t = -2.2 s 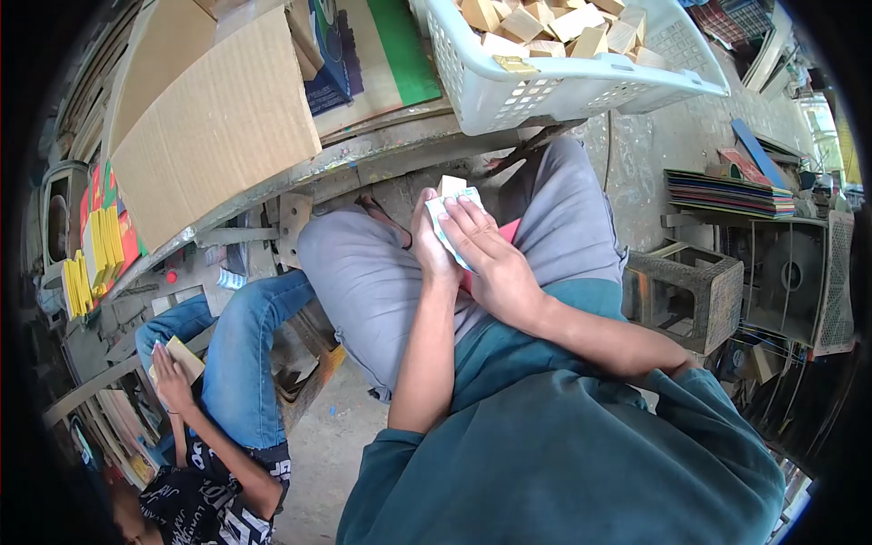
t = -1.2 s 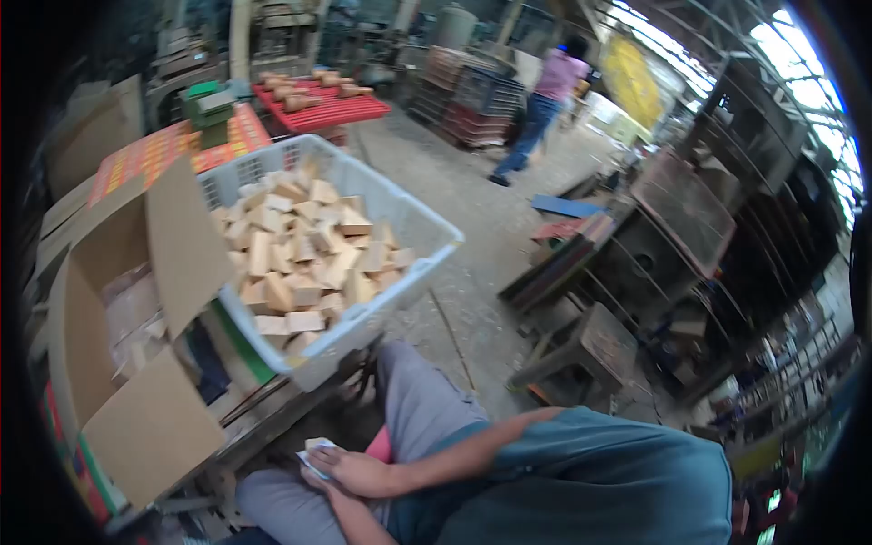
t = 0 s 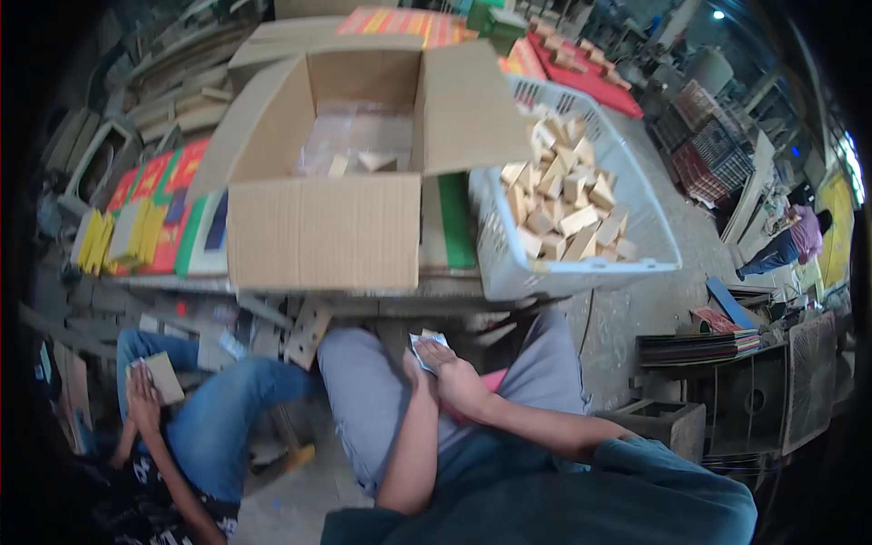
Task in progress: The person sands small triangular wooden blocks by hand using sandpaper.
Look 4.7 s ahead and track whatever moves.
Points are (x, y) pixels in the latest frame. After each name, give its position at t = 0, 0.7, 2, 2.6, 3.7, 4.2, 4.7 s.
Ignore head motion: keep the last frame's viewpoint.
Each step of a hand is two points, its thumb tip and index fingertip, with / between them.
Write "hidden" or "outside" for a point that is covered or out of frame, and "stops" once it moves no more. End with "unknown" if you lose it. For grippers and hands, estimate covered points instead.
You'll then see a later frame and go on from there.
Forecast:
triangular wooden block: (431, 337) (429, 351) (427, 349) (430, 343) (434, 348) (437, 350) (424, 355)
folded sandpaper piece: (425, 352) (433, 341) (436, 338) (435, 341) (438, 330) (441, 326) (433, 331)
right hand: (435, 370)/(423, 345) (440, 361)/(428, 340) (442, 357)/(425, 334) (444, 364)/(429, 336) (445, 358)/(436, 327) (451, 350)/(436, 317) (447, 363)/(431, 330)

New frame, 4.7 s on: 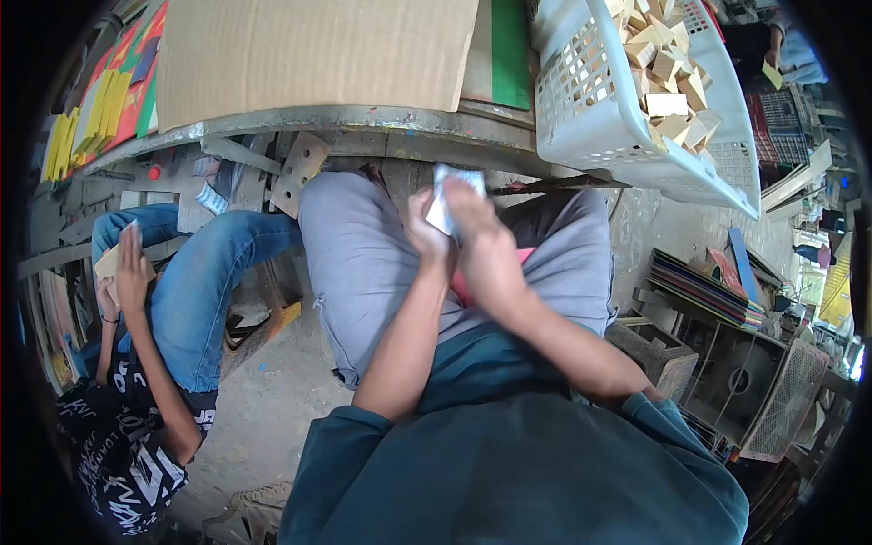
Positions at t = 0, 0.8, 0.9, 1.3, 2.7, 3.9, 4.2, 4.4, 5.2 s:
triangular wooden block: (437, 215) (436, 216) (435, 218) (444, 187) (499, 242) (539, 252) (528, 247) (558, 256) (498, 246)
folded sandpaper piece: (458, 187) (458, 186) (460, 187) (443, 213) (540, 226) (580, 230) (603, 235) (605, 226) (564, 243)
left hand: (418, 194)/(434, 188) (418, 191)/(437, 187) (413, 194)/(434, 191) (409, 196)/(432, 192) (488, 225)/(511, 225) (542, 231)/(555, 215) (530, 225)/(540, 213) (564, 232)/(571, 221) (506, 217)/(524, 213)
right hand: (468, 234)/(455, 185) (468, 236)/(454, 187) (465, 235)/(453, 188) (461, 249)/(443, 203) (531, 246)/(517, 225) (561, 262)/(573, 224) (586, 268)/(599, 233) (588, 261)/(603, 223) (549, 281)/(558, 245)

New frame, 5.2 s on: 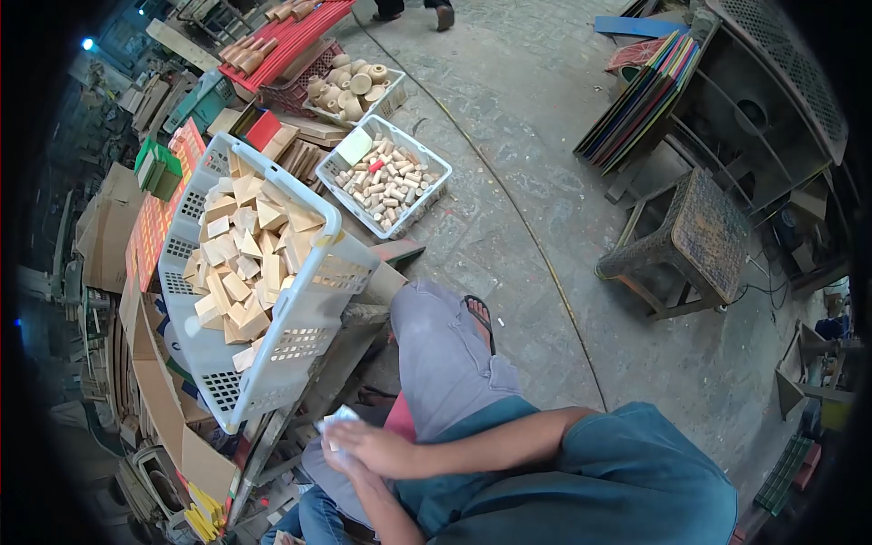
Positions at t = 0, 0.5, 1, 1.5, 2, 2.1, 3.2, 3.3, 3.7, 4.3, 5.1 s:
triangular wooden block: (335, 447) (338, 434) (339, 410) (342, 402) (347, 397) (344, 403) (339, 402) (341, 407) (348, 404) (349, 405) (340, 401)
folded sandpaper piece: (338, 425) (362, 390) (364, 377) (361, 378) (355, 379) (352, 380) (357, 381) (351, 373) (345, 383) (349, 393) (363, 379)
left hand: (324, 432)/(333, 415) (321, 430)/(335, 420) (333, 410)/(334, 400) (360, 405)/(342, 393) (350, 399)/(351, 389) (350, 399)/(349, 391) (329, 405)/(343, 395) (331, 402)/(345, 397) (354, 398)/(346, 391) (353, 403)/(350, 397) (346, 399)/(330, 394)
right hand: (350, 451)/(329, 436) (366, 402)/(350, 391) (376, 384)/(356, 373) (370, 385)/(363, 376) (367, 392)/(360, 376) (365, 394)/(355, 380) (366, 397)/(349, 374) (362, 393)/(342, 369) (355, 403)/(333, 389) (354, 408)/(339, 392) (374, 384)/(356, 380)

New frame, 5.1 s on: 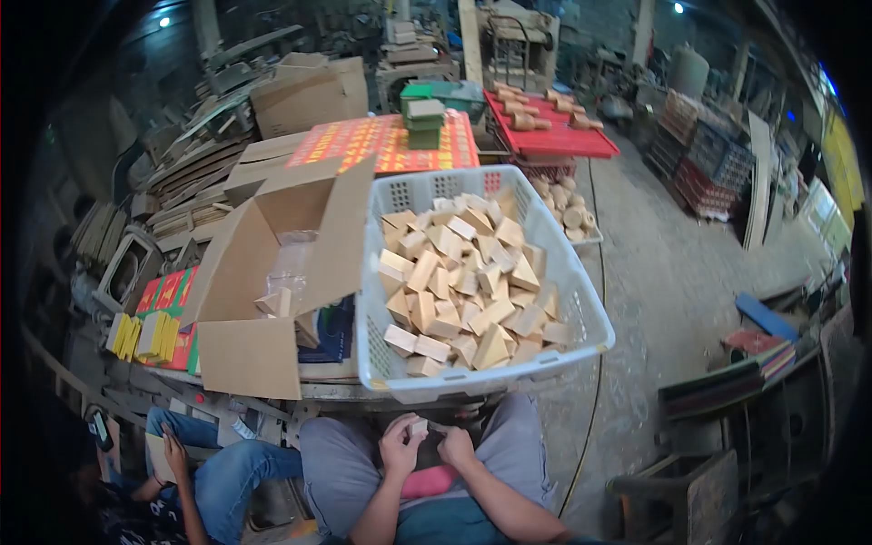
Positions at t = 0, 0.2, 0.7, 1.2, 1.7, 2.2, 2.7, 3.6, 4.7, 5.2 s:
triangular wooden block: (417, 429) (410, 429) (376, 428) (388, 427) (369, 425) (350, 433) (341, 429) (336, 430) (329, 431) (338, 425)
folded sandpaper piece: (439, 428) (428, 422) (391, 438) (386, 423) (348, 421) (335, 424) (327, 439) stops
left hand: (423, 432)/(415, 418) (406, 426)/(405, 419) (373, 417)/(383, 419) (370, 413)/(383, 416) (352, 421)/(364, 419) (332, 423)/(344, 416) (329, 427)/(340, 422) (322, 429)/(336, 422) (315, 429)/(329, 423) (320, 422)/(334, 417)
right hand: (445, 439)/(431, 424) (437, 433)/(420, 413) (401, 443)/(380, 427) (394, 442)/(378, 417) (340, 431)/(339, 412) (346, 434)/(334, 417) (335, 446)/(321, 435) (339, 451)/(322, 435) (338, 454)/(328, 437) (349, 454)/(326, 432)

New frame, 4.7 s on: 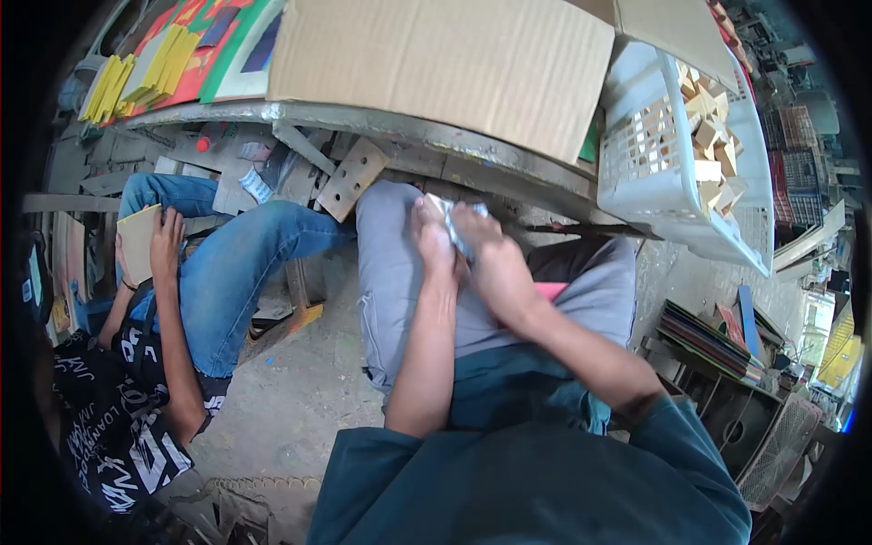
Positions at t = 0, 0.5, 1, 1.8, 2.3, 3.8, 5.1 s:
triangular wooden block: (440, 207) (457, 200) (456, 204) (481, 205) (478, 220) (530, 211) (547, 229)
folded sandpaper piece: (465, 225) (479, 227) (480, 235) (539, 219) (542, 222) (542, 206) (556, 217)
left hand: (419, 200)/(442, 194) (431, 190)/(452, 187) (428, 191)/(447, 189) (490, 206)/(484, 181) (453, 185)/(486, 197) (541, 221)/(536, 203) (551, 245)/(548, 216)
right hand: (471, 252)/(460, 220) (495, 257)/(475, 215) (490, 262)/(473, 222) (536, 243)/(538, 200) (538, 245)/(539, 206) (547, 228)/(547, 181) (563, 238)/(560, 197)

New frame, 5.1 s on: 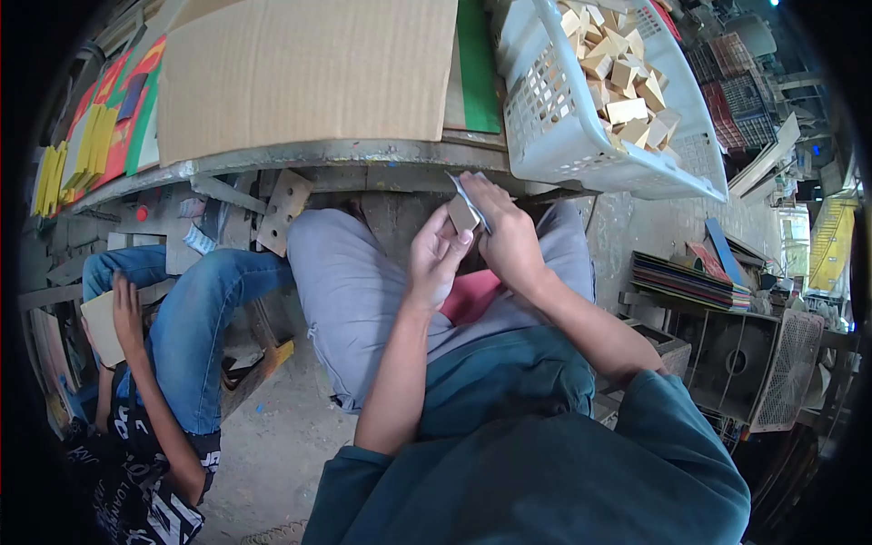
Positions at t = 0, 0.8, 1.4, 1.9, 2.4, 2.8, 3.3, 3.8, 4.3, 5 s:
triangular wooden block: (463, 214) (461, 230) (444, 225) (451, 212) (464, 214) (444, 219) (455, 212) (436, 217) (348, 342) (401, 330)
folded sandpaper piece: (470, 199) (468, 219) (452, 222) (471, 210) (476, 199) (460, 211) (466, 197) (448, 193) (359, 318) (444, 252)
left hand: (469, 228)/(464, 200) (471, 233)/(465, 207) (449, 233)/(442, 204) (464, 230)/(452, 196) (469, 232)/(454, 198) (465, 230)/(446, 193) (461, 234)/(448, 197) (437, 240)/(422, 199) (355, 355)/(326, 316) (403, 370)/(375, 303)
right hand: (484, 218)/(468, 178) (496, 249)/(471, 208) (477, 251)/(454, 214) (492, 243)/(471, 202) (492, 223)/(476, 183) (474, 242)/(457, 202) (488, 224)/(466, 180) (465, 223)/(449, 178) (390, 347)/(352, 325) (470, 286)/(434, 249)

